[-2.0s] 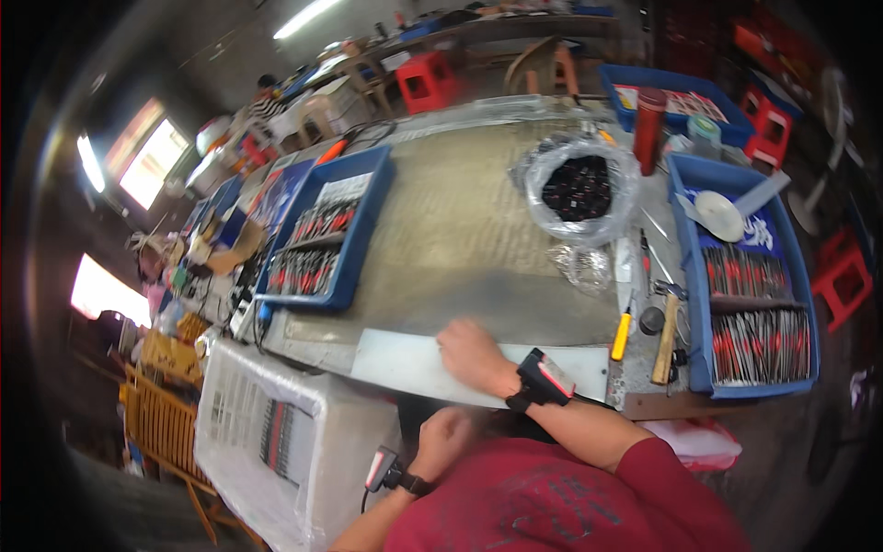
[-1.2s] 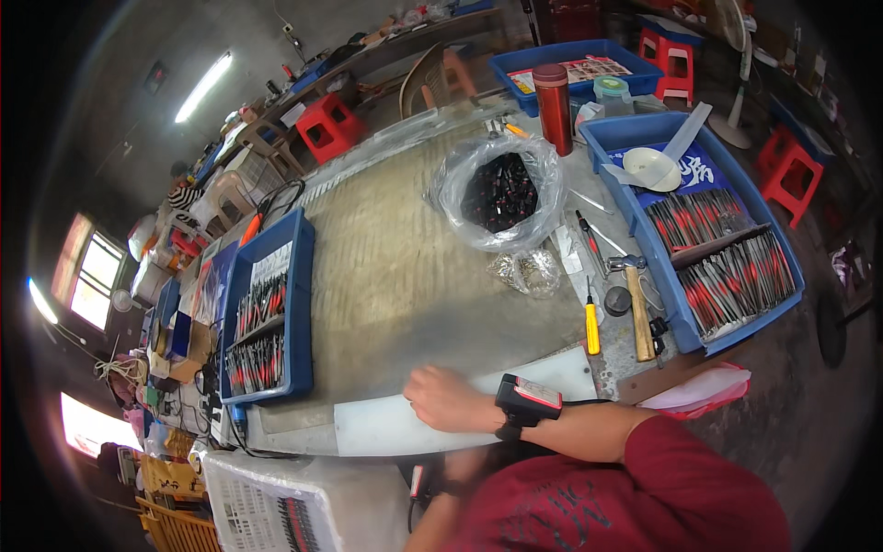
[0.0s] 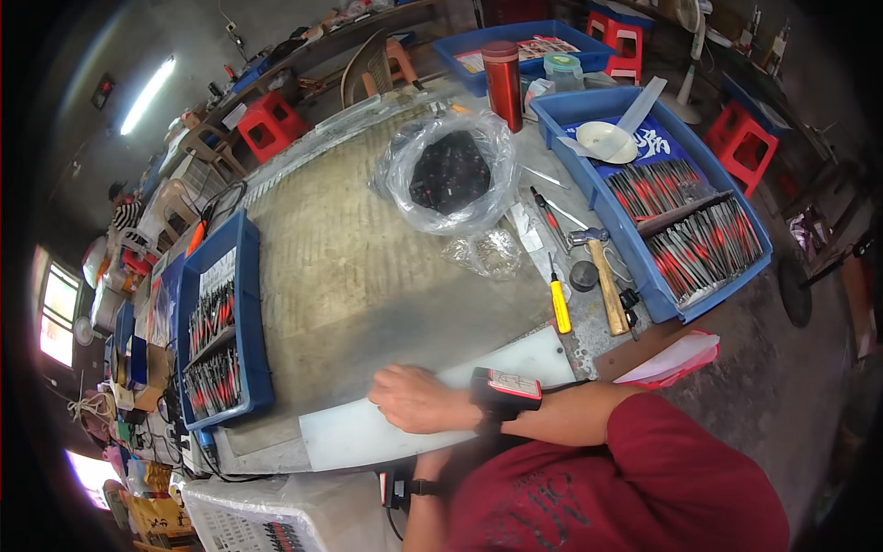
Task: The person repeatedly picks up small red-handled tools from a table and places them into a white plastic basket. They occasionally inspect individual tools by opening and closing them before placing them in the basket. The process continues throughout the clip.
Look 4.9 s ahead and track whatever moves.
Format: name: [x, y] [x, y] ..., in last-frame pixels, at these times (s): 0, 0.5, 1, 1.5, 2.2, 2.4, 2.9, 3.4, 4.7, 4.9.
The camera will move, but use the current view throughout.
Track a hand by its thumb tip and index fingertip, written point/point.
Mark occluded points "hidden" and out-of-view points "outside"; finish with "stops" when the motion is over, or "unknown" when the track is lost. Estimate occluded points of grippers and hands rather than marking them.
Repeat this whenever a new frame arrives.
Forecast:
right hand: [391, 406]/[389, 404] [390, 407]/[388, 405] [390, 407]/[387, 404] [389, 408]/[385, 404] [390, 407]/[385, 404] [390, 407]/[385, 404] [390, 407]/[386, 403] [443, 271]/[445, 258] [546, 215]/[551, 211] [547, 214]/[550, 211]

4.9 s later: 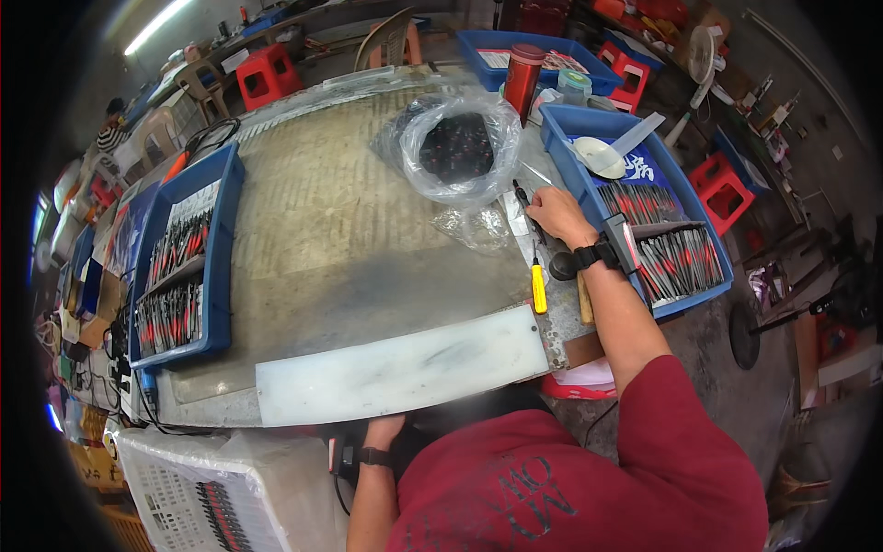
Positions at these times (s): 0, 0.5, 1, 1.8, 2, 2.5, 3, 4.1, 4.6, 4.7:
right hand: [533, 208]/[535, 207] [536, 195]/[540, 198] [444, 305]/[446, 300] [432, 325]/[437, 322] [432, 322]/[436, 320] [432, 322]/[437, 319] [435, 322]/[438, 319] [443, 316]/[442, 314] stops

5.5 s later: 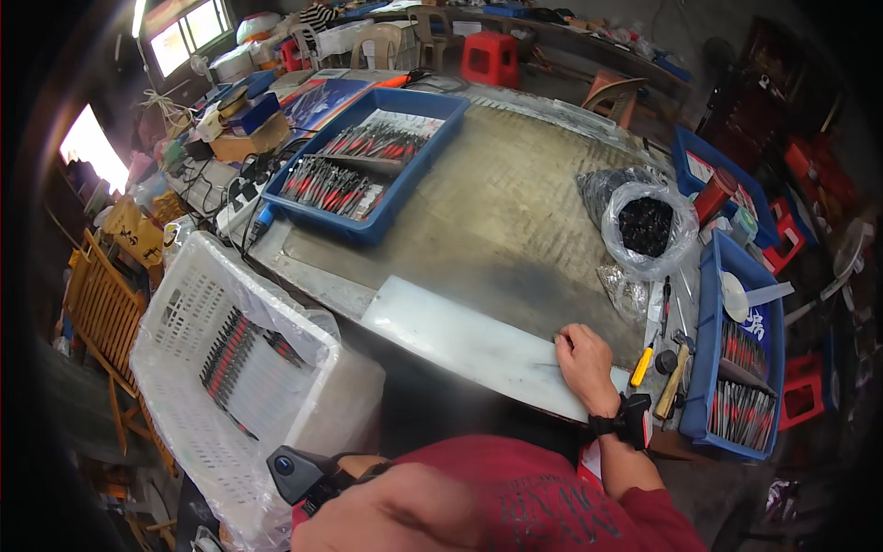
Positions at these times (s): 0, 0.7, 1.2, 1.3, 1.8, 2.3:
left hand: outside outside outside outside [307, 228]/[357, 146] [371, 142]/[362, 141]

